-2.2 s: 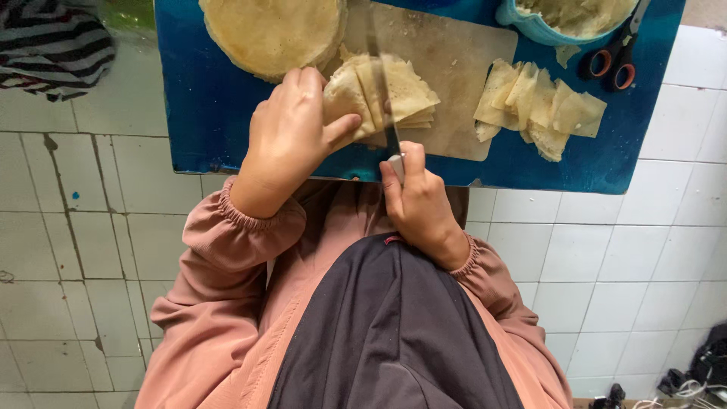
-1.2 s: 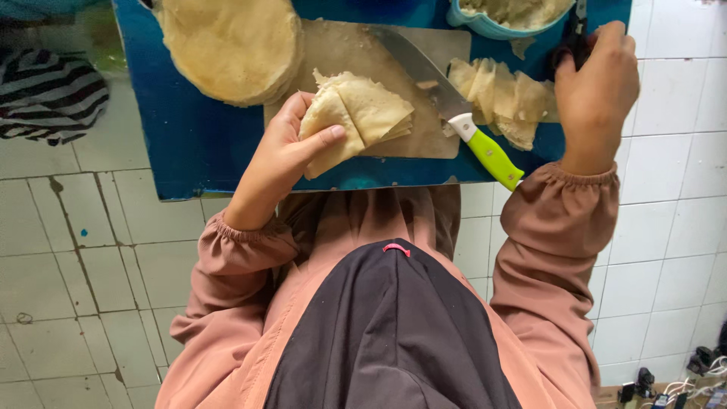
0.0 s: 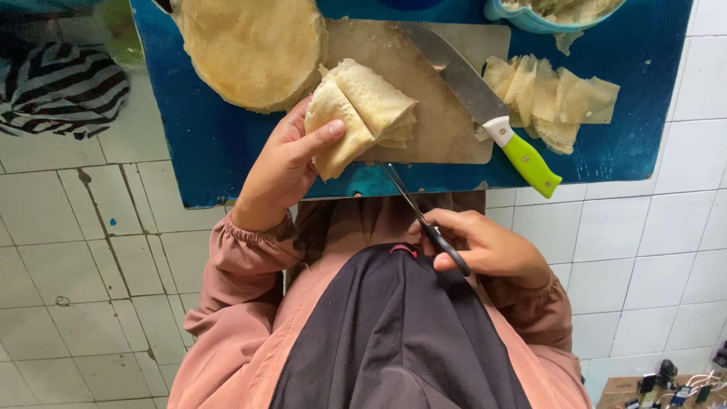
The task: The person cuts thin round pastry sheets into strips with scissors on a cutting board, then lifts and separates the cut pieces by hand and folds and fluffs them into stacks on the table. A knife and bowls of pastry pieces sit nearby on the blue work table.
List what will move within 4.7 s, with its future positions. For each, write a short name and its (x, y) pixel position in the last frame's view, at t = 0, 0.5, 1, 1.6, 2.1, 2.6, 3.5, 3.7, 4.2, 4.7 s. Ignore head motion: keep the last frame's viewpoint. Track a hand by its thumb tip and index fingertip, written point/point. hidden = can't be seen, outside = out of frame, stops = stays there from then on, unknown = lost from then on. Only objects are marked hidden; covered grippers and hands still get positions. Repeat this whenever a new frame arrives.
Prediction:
black and orange scissors: (423, 220) (396, 192) (392, 187) (386, 192) (384, 193) (382, 192) (374, 190) stops
folded bundle of pastry sheets: (357, 116) (356, 121) (360, 129) (369, 147) (362, 155) (364, 159) (361, 175) (359, 167) stops
left hand: (336, 125)/(349, 91) (339, 138)/(350, 100) (347, 145)/(348, 109) (348, 142)/(360, 118) (345, 138)/(364, 136) (350, 148)/(363, 142) (354, 159)/(368, 161) (352, 148)/(364, 156) (352, 148)/(354, 161) (346, 149)/(353, 159)
right hand: (427, 267)/(409, 234) (394, 233)/(386, 204) (391, 227)/(388, 203) (388, 231)/(386, 206) (384, 233)/(382, 206) (379, 231)/(380, 209) (377, 231)/(373, 206) (375, 219)/(375, 204) (372, 216)/(370, 202) (371, 223)/(371, 205)

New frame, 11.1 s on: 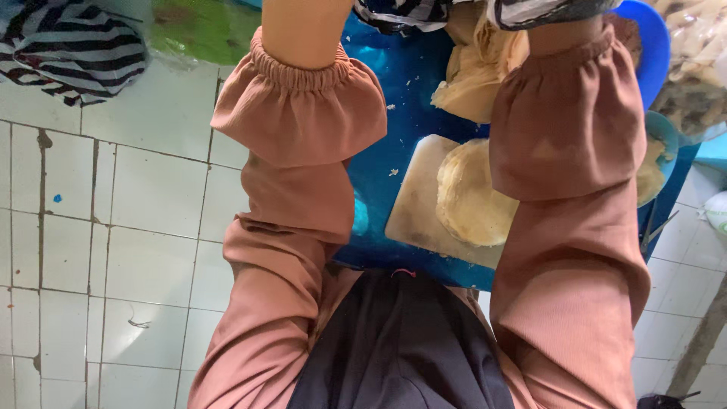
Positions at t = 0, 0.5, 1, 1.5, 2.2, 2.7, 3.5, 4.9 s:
black and white striped plastic bag: (454, 11) (438, 13) hidden hidden (411, 77) (383, 74) (349, 118) (349, 118)
thick wrinkled stack of pastry sheets: hidden hidden hidden (396, 57) (638, 279) (588, 295) (504, 217) (525, 237)
right hand: (511, 43)/(514, 17) (499, 37)/(502, 14) (541, 38)/(548, 17) (458, 96)/(459, 78) (696, 320)/(685, 290) (640, 328)/(631, 302) (490, 288)/(535, 269) (587, 275)/(579, 251)

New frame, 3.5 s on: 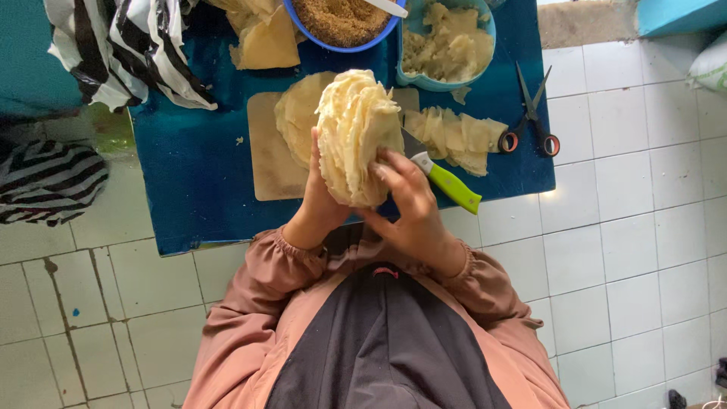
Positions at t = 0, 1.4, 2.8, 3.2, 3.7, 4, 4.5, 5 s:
kitchen knife with green handle: (418, 157) hidden (534, 99) (521, 96) stops
flat stack of round pastry sheets: (304, 119) (304, 119) (304, 119) (304, 119) (330, 120) (352, 104) (189, 163) (193, 161)
thick wrinkled stack of pastry sheets: (358, 137) (369, 143) (283, 173) (215, 177) (127, 249) (93, 272) (66, 294) (368, 164)
left hand: (315, 136)/(363, 124) (343, 185)/(346, 148) (236, 216)/(251, 159) (181, 229)/(193, 173) (90, 295)/(96, 230) (59, 324)/(60, 270) (35, 356)/(18, 326) (367, 175)/(377, 142)
right hand: (367, 206)/(379, 163) (434, 148)/(424, 132) (545, 149)/(554, 128) (356, 174)/(345, 151) (349, 155)/(327, 134) (382, 76)/(382, 78) (230, 197)/(193, 179) (369, 233)/(392, 181)

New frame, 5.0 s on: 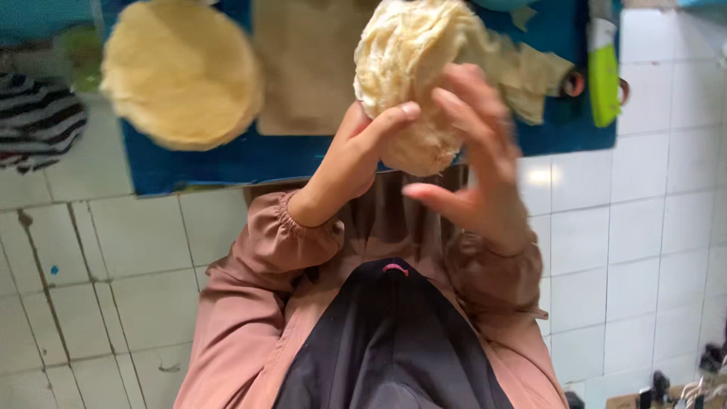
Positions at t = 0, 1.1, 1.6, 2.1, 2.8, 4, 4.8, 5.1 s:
thick wrinkled stack of pastry sheets: (418, 82) (550, 51) (525, 63) stops
thin stack of round pastry sheets: hidden (365, 102) (373, 78) (406, 43) (401, 82) (398, 89) (395, 83) (395, 83)
single thin pastry sheet: hidden hidden hidden hidden (398, 62) (548, 138) (294, 100) (249, 148)
left hand: (408, 104)/(419, 67) (329, 103)/(344, 69) (364, 80)/(371, 54) (413, 96)/(375, 5) (380, 86)/(371, 68) (389, 178)/(397, 94) (257, 130)/(258, 119) (220, 151)/(223, 142)
right hand: (411, 175)/(452, 103) (629, 66)/(605, 32) (437, 133)/(462, 78) (452, 79)/(428, 66) (430, 70)/(434, 49) (578, 121)/(580, 117) (345, 59)/(336, 65) (279, 107)/(271, 108)

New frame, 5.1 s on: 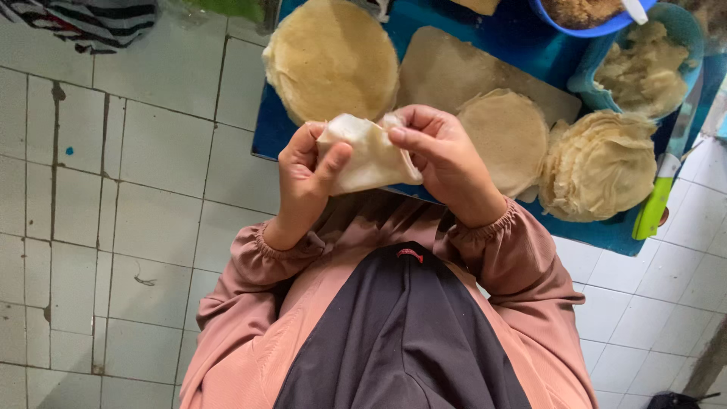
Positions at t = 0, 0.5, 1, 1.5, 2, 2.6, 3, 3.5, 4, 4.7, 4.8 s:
thin stack of round pastry sheets: (500, 143) (500, 143) (500, 143) (500, 143) (500, 143) (500, 143) (500, 143) (500, 143) (497, 139) (471, 127) (478, 130)
single thin pastry sheet: (367, 153) (340, 171) (322, 165) (327, 35) (325, 69) (334, 65) stops
single thin pastry sheet: hidden hidden hidden hidden hidden hidden hidden hidden (504, 137) (532, 160) (558, 173)
left hand: (339, 144)/(342, 137) (315, 152)/(329, 141) (297, 149)/(311, 144) (296, 75)/(290, 70) (277, 104)/(294, 98) (302, 26)/(301, 23) (308, 49)/(322, 11) (434, 140)/(441, 119) (475, 142)/(474, 86) (433, 111)/(432, 68) (436, 117)/(448, 83)
right hand: (403, 129)/(394, 125) (372, 141)/(358, 136) (368, 139)/(356, 143) (378, 74)/(373, 62) (374, 131)/(357, 114) (472, 153)/(480, 136) (453, 184)/(466, 174) (459, 158)/(469, 158) (529, 160)/(527, 158) (583, 170)/(591, 171) (620, 183)/(630, 184)

